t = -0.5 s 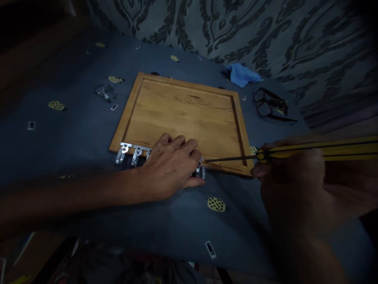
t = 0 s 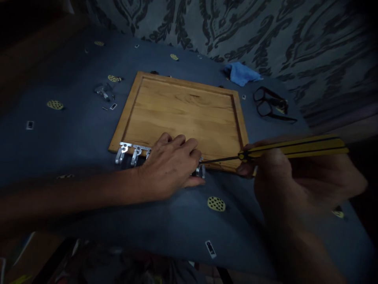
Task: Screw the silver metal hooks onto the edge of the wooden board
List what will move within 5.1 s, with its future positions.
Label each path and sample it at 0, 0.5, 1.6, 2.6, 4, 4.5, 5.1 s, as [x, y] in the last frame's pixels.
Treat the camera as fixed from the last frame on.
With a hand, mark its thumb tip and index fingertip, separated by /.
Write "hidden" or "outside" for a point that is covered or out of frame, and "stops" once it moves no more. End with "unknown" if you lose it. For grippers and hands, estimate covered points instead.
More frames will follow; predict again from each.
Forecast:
yellow and black screwdriver: [273, 151] [262, 150] [277, 137] [264, 153] [268, 146] [268, 150] [271, 149]
right hand: [248, 145]/[257, 147] [244, 157]/[243, 160] [259, 130]/[262, 138] [233, 155]/[236, 162] [233, 144]/[240, 155] [258, 145]/[242, 134] [257, 141]/[241, 141]

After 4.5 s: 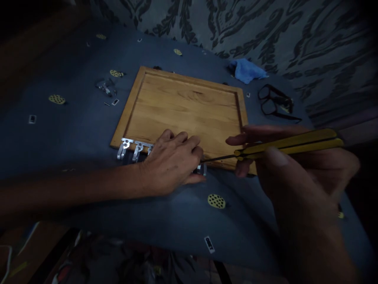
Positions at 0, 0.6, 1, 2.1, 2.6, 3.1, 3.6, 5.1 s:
yellow and black screwdriver: [272, 148] [275, 146] [273, 150] [269, 151] [280, 145] [269, 150] [269, 153] [271, 148]
right hand: [262, 143]/[246, 130] [260, 138]/[245, 138] [258, 140]/[245, 143] [239, 146]/[242, 151] [252, 140]/[261, 138] [241, 147]/[241, 143] [241, 147]/[244, 150] [240, 146]/[237, 149]

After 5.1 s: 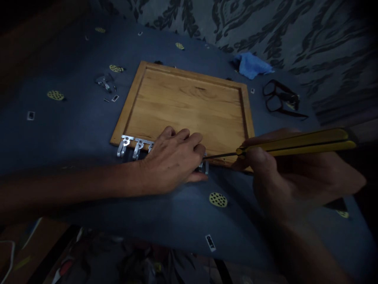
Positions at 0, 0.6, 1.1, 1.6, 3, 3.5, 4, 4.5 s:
yellow and black screwdriver: [278, 146] [274, 149] [268, 150] [292, 146] [270, 148] [305, 154] [279, 148] [275, 153]
right hand: [244, 143]/[241, 147] [247, 150]/[241, 132] [241, 145]/[243, 146] [264, 140]/[260, 141] [238, 148]/[241, 155] [261, 150]/[264, 152] [244, 142]/[253, 145] [240, 152]/[242, 143]

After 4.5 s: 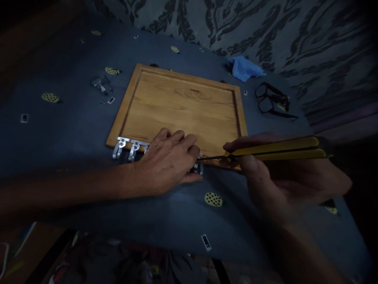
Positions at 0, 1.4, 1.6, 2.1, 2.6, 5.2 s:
yellow and black screwdriver: [263, 153] [264, 146] [261, 159] [262, 150] [285, 143] [269, 155]
right hand: [232, 152]/[233, 143] [230, 146]/[234, 143] [223, 154]/[230, 156] [230, 151]/[233, 153] [263, 134]/[257, 142] [232, 154]/[229, 143]

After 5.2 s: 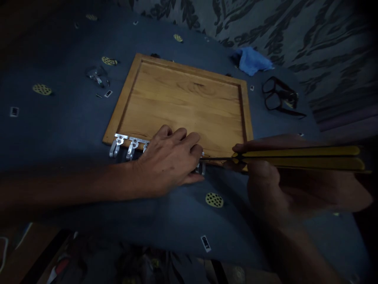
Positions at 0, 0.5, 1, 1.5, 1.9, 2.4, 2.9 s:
yellow and black screwdriver: [282, 159] [275, 160] [276, 150] [280, 146] [282, 144] [275, 153] [277, 156]
right hand: [239, 155]/[237, 143] [225, 155]/[235, 149] [228, 149]/[234, 150] unknown

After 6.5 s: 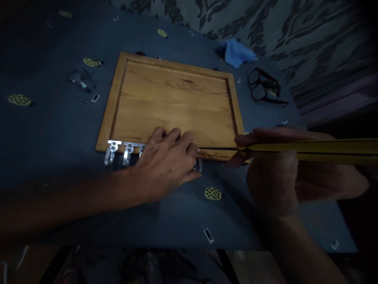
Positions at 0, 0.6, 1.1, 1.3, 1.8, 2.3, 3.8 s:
yellow and black screwdriver: [288, 151] [279, 151] [274, 156] [269, 156] [304, 154] [311, 148] [282, 151]
right hand: [267, 148]/[247, 134] [266, 149]/[245, 140] [236, 158]/[236, 145] [230, 157]/[227, 158] [273, 148]/[261, 144] [273, 145]/[267, 139] [257, 146]/[249, 144]

